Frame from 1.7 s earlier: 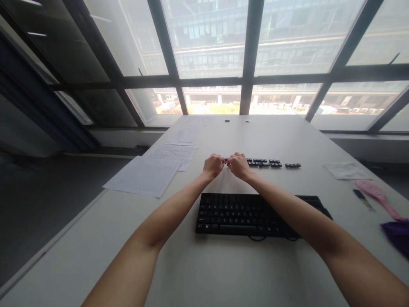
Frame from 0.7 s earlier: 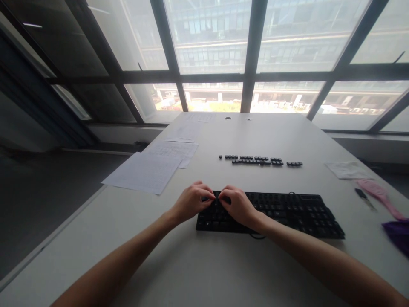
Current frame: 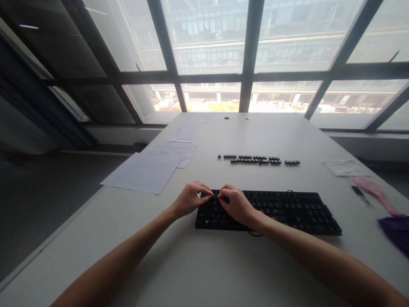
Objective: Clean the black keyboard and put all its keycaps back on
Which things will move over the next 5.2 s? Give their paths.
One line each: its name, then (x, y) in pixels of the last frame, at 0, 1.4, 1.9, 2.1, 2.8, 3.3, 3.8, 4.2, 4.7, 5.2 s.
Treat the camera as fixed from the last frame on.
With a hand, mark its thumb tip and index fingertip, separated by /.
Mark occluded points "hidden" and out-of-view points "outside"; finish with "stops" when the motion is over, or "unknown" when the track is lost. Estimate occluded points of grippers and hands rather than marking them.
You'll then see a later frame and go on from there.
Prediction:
black keycap: (232, 160) (232, 160) (232, 160) (233, 160) (227, 191) (225, 196) (226, 198) (226, 198) hidden hidden
black keycap: (235, 160) (235, 160) (235, 160) (236, 159) (231, 191) (229, 196) (229, 198) (229, 198) hidden hidden
left hand: (212, 197)/(214, 198) (212, 185)/(214, 186) (231, 161)/(233, 161) (233, 161)/(235, 161) (224, 192)/(225, 192) (222, 197)/(226, 199) (223, 199)/(226, 202) (224, 199)/(226, 202) (236, 162)/(237, 160) (237, 161)/(238, 161)
right hand: (221, 199)/(219, 202) (224, 192)/(220, 196) (237, 160)/(236, 161) (235, 160)/(235, 163) (231, 194)/(230, 196) (230, 198)/(229, 200) (228, 199)/(228, 204) (228, 200)/(227, 206) (247, 157)/(245, 159) (244, 159)/(241, 161)

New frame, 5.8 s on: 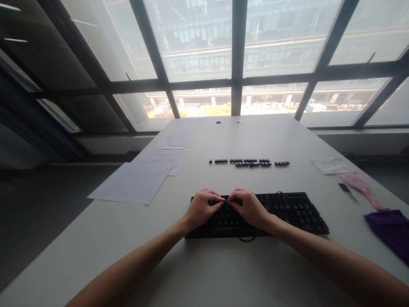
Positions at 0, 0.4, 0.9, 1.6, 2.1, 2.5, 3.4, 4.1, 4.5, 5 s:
black keycap: (237, 165) (237, 165) (237, 165) (237, 165) (237, 165) (238, 163) (236, 200) (236, 203) (236, 205) hidden
black keycap: (240, 165) (240, 165) (240, 165) (240, 165) (240, 165) (241, 163) (240, 200) (240, 203) (240, 204) hidden
left hand: (223, 204)/(226, 203) (223, 204)/(226, 205) (223, 206)/(226, 208) (224, 206)/(225, 210) (228, 176)/(229, 175) (237, 164)/(239, 165) (234, 202)/(236, 202) (234, 205)/(236, 209) (235, 205)/(236, 210) (237, 169)/(238, 168)
right hand: (231, 203)/(229, 206) (231, 204)/(229, 207) (230, 203)/(228, 210) (230, 204)/(229, 211) (244, 177)/(240, 180) (242, 165)/(240, 167) (241, 203)/(239, 205) (241, 204)/(241, 211) (241, 204)/(240, 210) (254, 166)/(252, 167)

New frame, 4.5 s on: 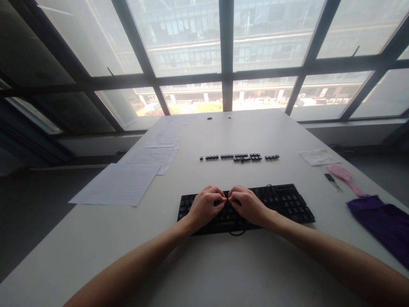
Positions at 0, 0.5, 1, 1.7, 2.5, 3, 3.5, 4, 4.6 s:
black keycap: (235, 160) (235, 160) (234, 159) (237, 195) (236, 196) (237, 197) hidden hidden hidden
black keycap: (238, 159) (238, 159) (238, 158) (242, 194) (241, 196) (240, 197) hidden hidden hidden
black keycap: hidden hidden hidden (244, 160) (244, 160) (244, 160) (244, 160) (244, 157) (239, 171)
left hand: (225, 201)/(226, 206) (227, 165)/(228, 163) (236, 160)/(237, 162) (235, 196)/(238, 196) (235, 199)/(238, 200) (235, 199)/(237, 205) (237, 187)/(239, 185) (243, 161)/(245, 161) (238, 171)/(239, 171)
right hand: (230, 200)/(230, 206) (244, 161)/(242, 162) (239, 158)/(238, 162) (243, 195)/(242, 197) (242, 197)/(240, 201) (241, 197)/(241, 204) (248, 183)/(245, 185) (252, 156)/(249, 158) (245, 164)/(243, 166)

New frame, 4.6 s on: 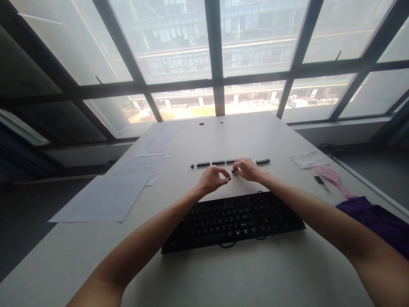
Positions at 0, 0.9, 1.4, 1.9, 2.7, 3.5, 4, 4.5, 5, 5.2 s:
black keycap: (229, 179) (238, 206) (238, 206) (238, 208) hidden hidden hidden hidden hidden hidden
wide black keycap: (235, 171) (244, 204) (243, 205) (244, 207) hidden hidden hidden hidden hidden hidden
black keycap: hidden (244, 165) (244, 165) (244, 165) (244, 165) (244, 163) (248, 201) stops
black keycap: hidden (248, 165) (248, 165) (248, 165) (248, 165) (248, 163) (254, 199) (253, 201) stops
left hand: (228, 179)/(230, 179) (236, 207)/(240, 208) (239, 207)/(241, 211) (239, 208)/(240, 212) (238, 169)/(240, 169) (244, 164)/(246, 166) (246, 204)/(250, 205) stops
right hand: (237, 171)/(234, 172) (248, 203)/(245, 206) (246, 205)/(244, 212) (247, 208)/(245, 213) (255, 163)/(252, 164) (249, 164)/(248, 167) (256, 200)/(254, 201) (255, 203)/(252, 205) (255, 203)/(254, 208) (256, 203)/(254, 208)

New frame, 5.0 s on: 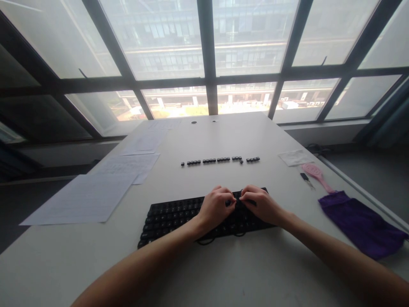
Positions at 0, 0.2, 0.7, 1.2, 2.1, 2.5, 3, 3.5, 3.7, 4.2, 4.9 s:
black keycap: (242, 162) (242, 162) (242, 162) (242, 162) (242, 160) (246, 174) (248, 196) (248, 196) (248, 196) (248, 197) hidden
black keycap: (248, 160) (248, 160) (248, 160) (248, 160) (247, 159) (256, 174) (253, 195) (252, 195) (252, 195) (252, 195) hidden
left hand: (234, 202)/(237, 205) (234, 201)/(236, 202) (236, 202)/(237, 205) (235, 202)/(236, 206) (242, 162)/(242, 164) (247, 174)/(248, 173) (247, 200)/(251, 198) (248, 199)/(252, 197) (247, 197)/(251, 198) (248, 199)/(250, 202) (245, 191)/(246, 188)
right hand: (243, 200)/(242, 205) (244, 200)/(242, 205) (243, 200)/(242, 205) (243, 205)/(242, 207) (248, 159)/(247, 163) (256, 174)/(255, 176) (254, 197)/(251, 199) (255, 198)/(253, 201) (255, 198)/(253, 200) (256, 198)/(254, 203) (259, 189)/(258, 193)

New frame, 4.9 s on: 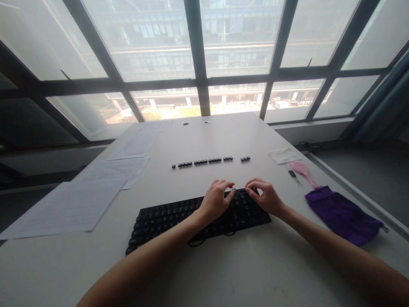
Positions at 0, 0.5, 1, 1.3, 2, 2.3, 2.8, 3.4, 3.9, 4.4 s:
black keycap: (242, 159) (244, 158) (241, 167) (245, 191) (248, 194) (248, 194) hidden hidden hidden hidden
black keycap: (245, 159) (248, 158) (247, 159) (249, 189) (252, 193) (252, 192) hidden hidden hidden hidden
black keycap: (249, 159) (249, 159) (249, 159) (249, 159) (249, 159) (249, 159) (249, 159) (249, 159) (229, 168) (239, 180)
left hand: (234, 191)/(236, 188) (244, 161)/(244, 161) (240, 167)/(243, 166) (243, 194)/(246, 193) (249, 196)/(252, 197) (250, 195)/(251, 198) (247, 196)/(252, 193) (252, 202)/(254, 195) (250, 201)/(254, 195) (243, 187)/(240, 180)
right hand: (248, 188)/(247, 192) (247, 159)/(244, 159) (247, 159)/(246, 160) (252, 190)/(251, 191) (254, 195)/(251, 198) (255, 195)/(253, 199) (254, 178)/(253, 180) (252, 161)/(250, 163) (231, 171)/(227, 169) (245, 178)/(243, 178)

